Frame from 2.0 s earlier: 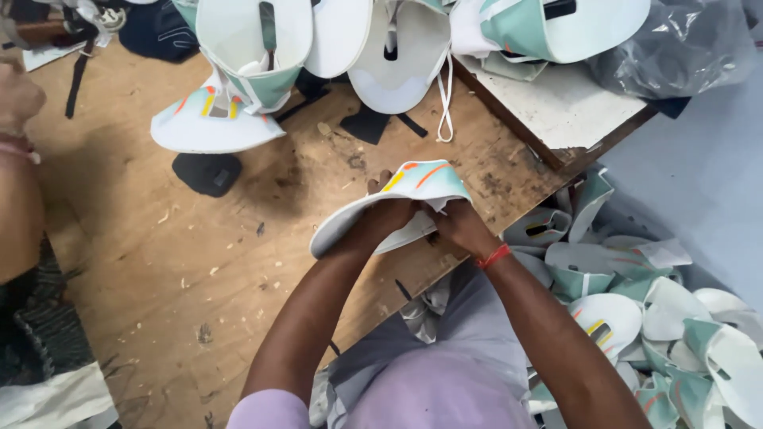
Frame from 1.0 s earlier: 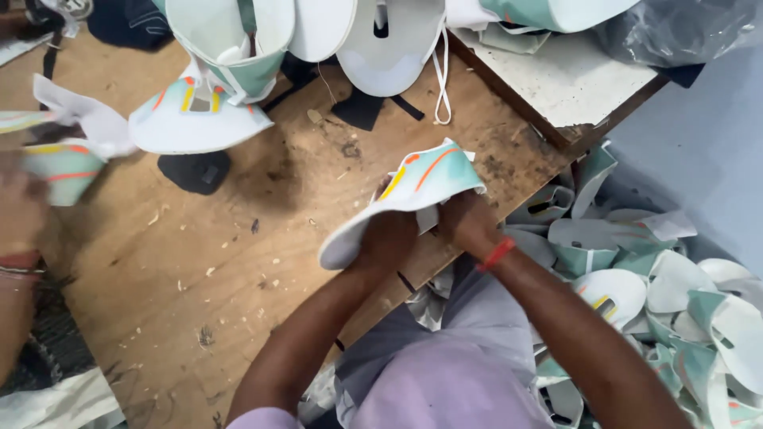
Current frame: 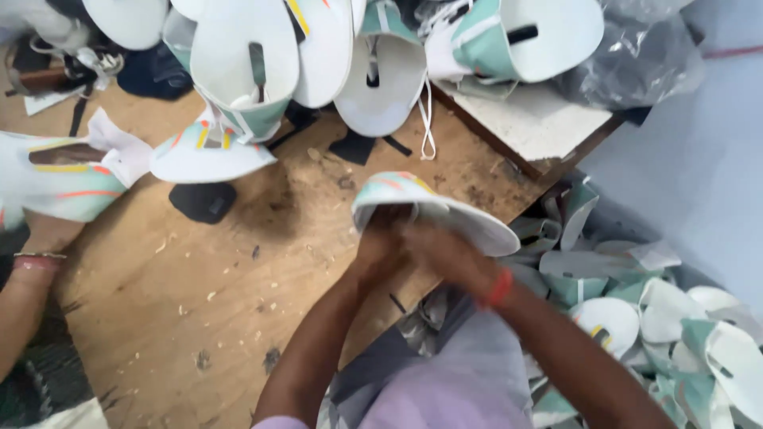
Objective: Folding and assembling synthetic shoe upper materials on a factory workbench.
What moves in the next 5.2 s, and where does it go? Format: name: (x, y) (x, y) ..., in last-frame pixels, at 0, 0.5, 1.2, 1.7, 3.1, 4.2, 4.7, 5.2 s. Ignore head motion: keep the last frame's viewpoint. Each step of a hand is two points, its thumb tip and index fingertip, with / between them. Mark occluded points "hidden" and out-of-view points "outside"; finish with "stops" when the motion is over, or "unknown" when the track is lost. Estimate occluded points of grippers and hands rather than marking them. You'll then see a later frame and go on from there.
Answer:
white and mint shoe upper: (429, 209) (451, 218) (455, 223) (464, 227) (431, 220) (568, 234) hidden hidden
white and mint shoe upper: (519, 38) (519, 38) (519, 38) (519, 38) (519, 38) (519, 38) (519, 38) (515, 13)
left hand: (405, 229)/(401, 210) (397, 226)/(409, 203) (416, 235)/(425, 219) (433, 280)/(427, 233) (400, 260)/(399, 217) (477, 341)/(467, 330) unknown
right hand: (414, 254)/(402, 241) (431, 227)/(423, 208) (432, 214)/(427, 198) (453, 251)/(435, 231) (438, 244)/(434, 209) outside (625, 162)/(628, 156) (493, 82)/(496, 68)

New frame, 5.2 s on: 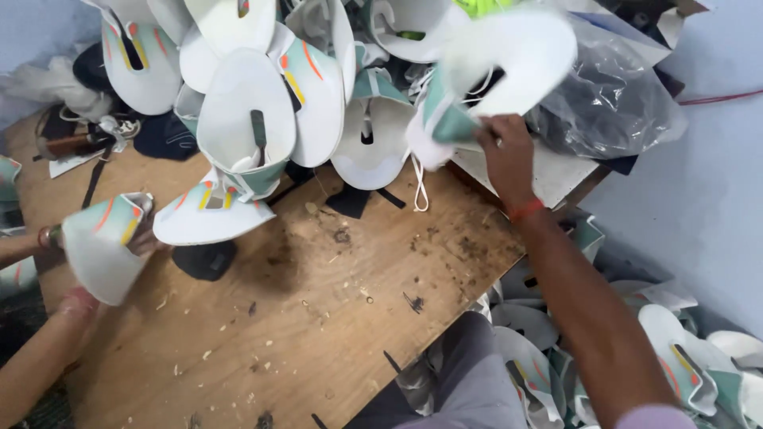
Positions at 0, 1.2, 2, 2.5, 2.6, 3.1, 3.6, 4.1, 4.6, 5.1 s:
white and mint shoe upper: (491, 77) (434, 342) (372, 264) (350, 256) (351, 256) (381, 253) (422, 254) (427, 240) (427, 246) (426, 217)
right hand: (479, 133)/(482, 121) (466, 299)/(443, 264) (432, 276)/(423, 273) (399, 313)/(387, 289) (400, 308)/(390, 290) (400, 286)/(397, 260) (429, 275)/(428, 261) (428, 269)/(431, 264) (427, 269)/(431, 259) (409, 245)/(415, 236)

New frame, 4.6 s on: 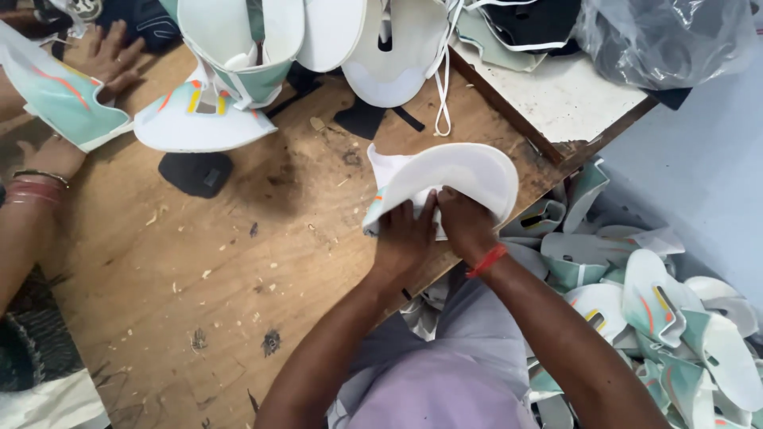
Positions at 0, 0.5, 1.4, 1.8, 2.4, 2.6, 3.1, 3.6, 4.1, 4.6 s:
white and mint shoe upper: (441, 185) (441, 151) (440, 196) (437, 202) (404, 183) (417, 216) (422, 209) (428, 239) (424, 208) (451, 201)
left hand: (439, 230)/(428, 194) (433, 224)/(425, 193) (441, 222)/(436, 196) (431, 240)/(429, 223) (404, 210)/(411, 194) (406, 229)/(408, 225) (418, 215)/(421, 203) (416, 229)/(417, 217) (430, 232)/(436, 206) (455, 240)/(475, 209)
right hand: (432, 209)/(437, 199) (412, 182)/(419, 173) (437, 203)/(432, 192) (440, 211)/(432, 196) (439, 244)/(424, 208) (436, 236)/(430, 198) (440, 225)/(430, 202) (467, 208)/(437, 197) (425, 221)/(418, 203) (448, 217)/(444, 189)

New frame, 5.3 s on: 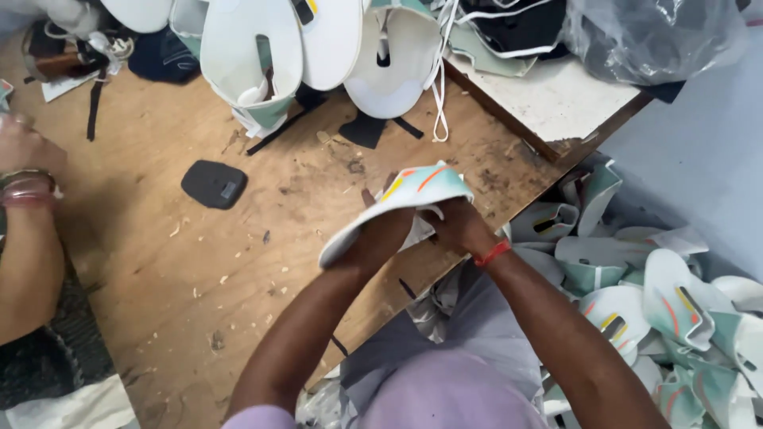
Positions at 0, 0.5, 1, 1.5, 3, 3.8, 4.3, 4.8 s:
white and mint shoe upper: (399, 203) (397, 202) (407, 203) (415, 205) (459, 201) (463, 196) (478, 217) (483, 218)
left hand: (416, 196)/(417, 172) (429, 198)/(430, 180) (422, 221)/(429, 191) (431, 258)/(428, 223) (404, 217)/(417, 188) (422, 212)/(422, 197) (445, 270)/(429, 213) (443, 297)/(440, 249)
right hand: (424, 219)/(423, 192) (440, 209)/(432, 189) (427, 254)/(429, 212) (415, 225)/(413, 204) (430, 205)/(426, 192) (436, 190)/(429, 175) (450, 252)/(434, 233) (445, 210)/(434, 190)

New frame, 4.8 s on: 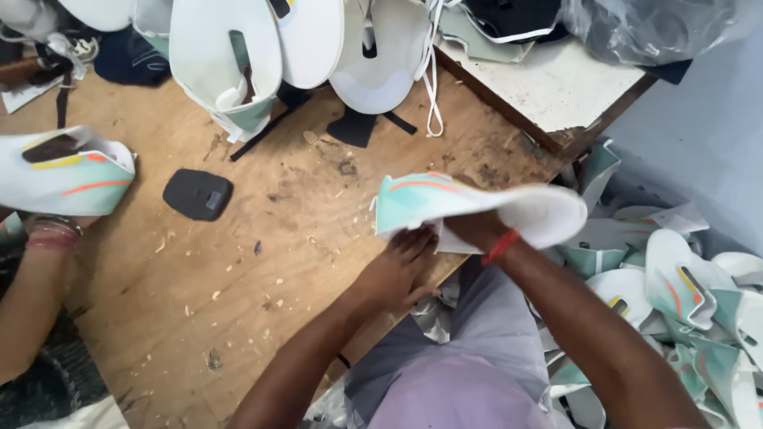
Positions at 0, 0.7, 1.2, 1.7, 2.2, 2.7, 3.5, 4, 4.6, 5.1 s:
white and mint shoe upper: (471, 209) (432, 225) (402, 173) (415, 187) (446, 195) (692, 296) hidden hidden hidden hidden
white and mint shoe upper: hidden hidden hidden hidden hidden outside outside outside (429, 274) (453, 293)
left hand: (438, 289)/(433, 241) (363, 218)/(363, 182) (375, 185)/(379, 179) (406, 224)/(408, 230) (412, 224)/(409, 213) (519, 242)/(541, 216) outside outside (417, 226)/(421, 209) (375, 136)/(381, 119)
right hand: (434, 201)/(423, 181) (395, 251)/(391, 234) (404, 291)/(389, 279) (413, 231)/(406, 210) (430, 239)/(421, 219) (444, 245)/(431, 231) unknown

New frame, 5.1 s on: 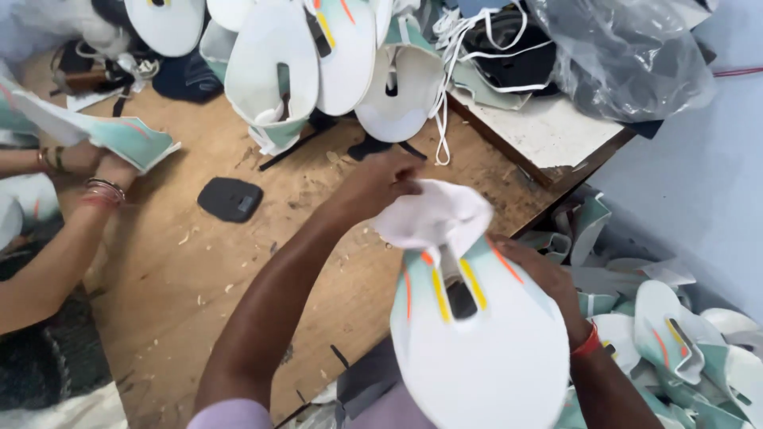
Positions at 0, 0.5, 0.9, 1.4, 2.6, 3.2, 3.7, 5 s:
white and mint shoe upper: (471, 312) (411, 204) (409, 221) (400, 204) (424, 203) (441, 262) (464, 243) (439, 213)
left hand: (405, 170)/(410, 156) (465, 276)/(449, 225) (404, 264)/(407, 252) (383, 259)/(386, 247) (419, 261)/(420, 258) (418, 290)/(433, 261) (423, 270)/(433, 242) (431, 273)/(438, 253)
right hand: (501, 281)/(496, 246) (436, 264)/(452, 221) (464, 282)/(458, 232) (469, 295)/(452, 270) (467, 243)/(468, 233) (475, 243)/(461, 235) (493, 253)/(477, 230) (537, 185)/(510, 194)

